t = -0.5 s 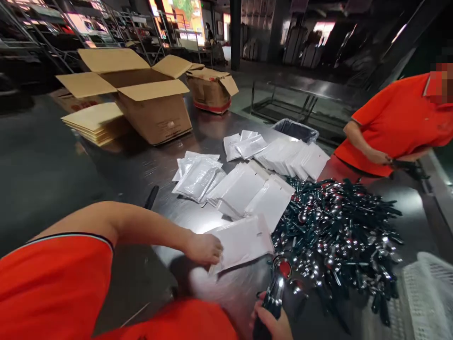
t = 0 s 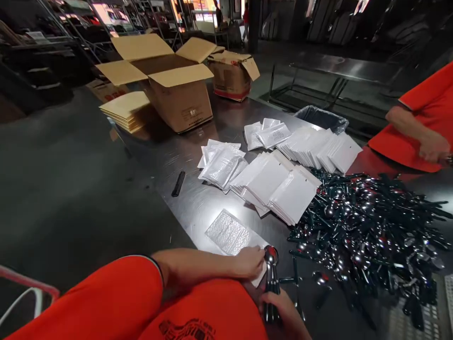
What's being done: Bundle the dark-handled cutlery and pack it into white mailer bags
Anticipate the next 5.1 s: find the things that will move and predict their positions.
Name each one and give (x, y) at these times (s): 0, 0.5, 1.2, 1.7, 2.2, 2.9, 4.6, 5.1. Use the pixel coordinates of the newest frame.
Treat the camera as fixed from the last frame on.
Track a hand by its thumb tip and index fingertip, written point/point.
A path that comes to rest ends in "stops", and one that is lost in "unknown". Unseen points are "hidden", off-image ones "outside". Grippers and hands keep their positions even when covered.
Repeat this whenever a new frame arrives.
bundle of dark-handled spoons: (271, 281) (270, 290) (263, 285) (265, 273) (268, 257) hidden hidden hidden
white mailer bag: (234, 240) (244, 234) (241, 229) (234, 241) (262, 262) (235, 268) hidden (250, 262)
left hand: (260, 265)/(257, 260) (257, 258)/(254, 256) (253, 268)/(253, 270) (256, 276)/(254, 277) (254, 255)/(249, 254) (240, 278)/(262, 240) unknown
right hand: (263, 294)/(261, 291) (268, 314)/(264, 307) (256, 287)/(253, 286) unknown

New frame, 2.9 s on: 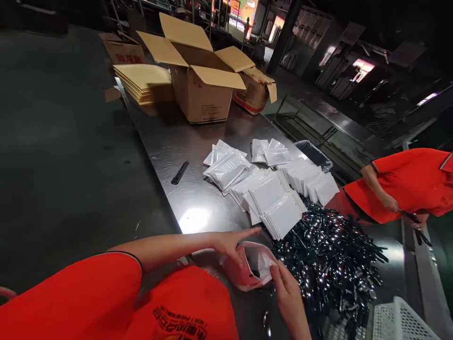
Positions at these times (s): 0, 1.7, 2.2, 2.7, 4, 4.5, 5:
white mailer bag: (250, 265) hidden (249, 265) (247, 266) (246, 221) (221, 158) (224, 147)

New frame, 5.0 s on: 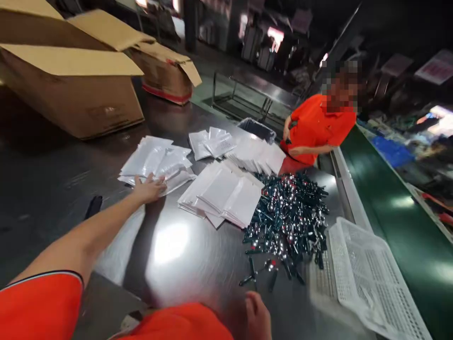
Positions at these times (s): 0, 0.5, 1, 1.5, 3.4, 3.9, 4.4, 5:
bundle of dark-handled spoons: hidden hidden hidden (244, 272) hidden (225, 283) (220, 285) (219, 287)
left hand: (157, 196)/(165, 188) (197, 258)/(203, 259) (207, 284)/(215, 286) (240, 284)/(250, 266) unknown
right hand: (248, 291)/(248, 293) (252, 299)/(249, 301) (266, 275)/(255, 265) (253, 272)/(247, 273) unknown

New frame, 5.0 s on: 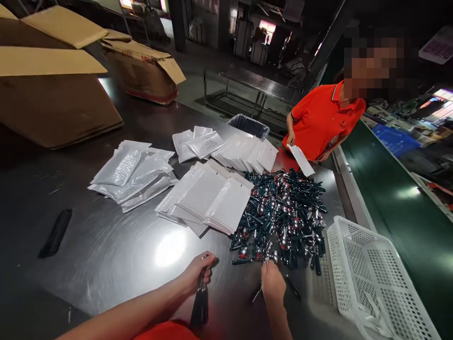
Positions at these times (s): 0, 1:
right hand: (264, 264)/(259, 267) (277, 258)/(275, 261)

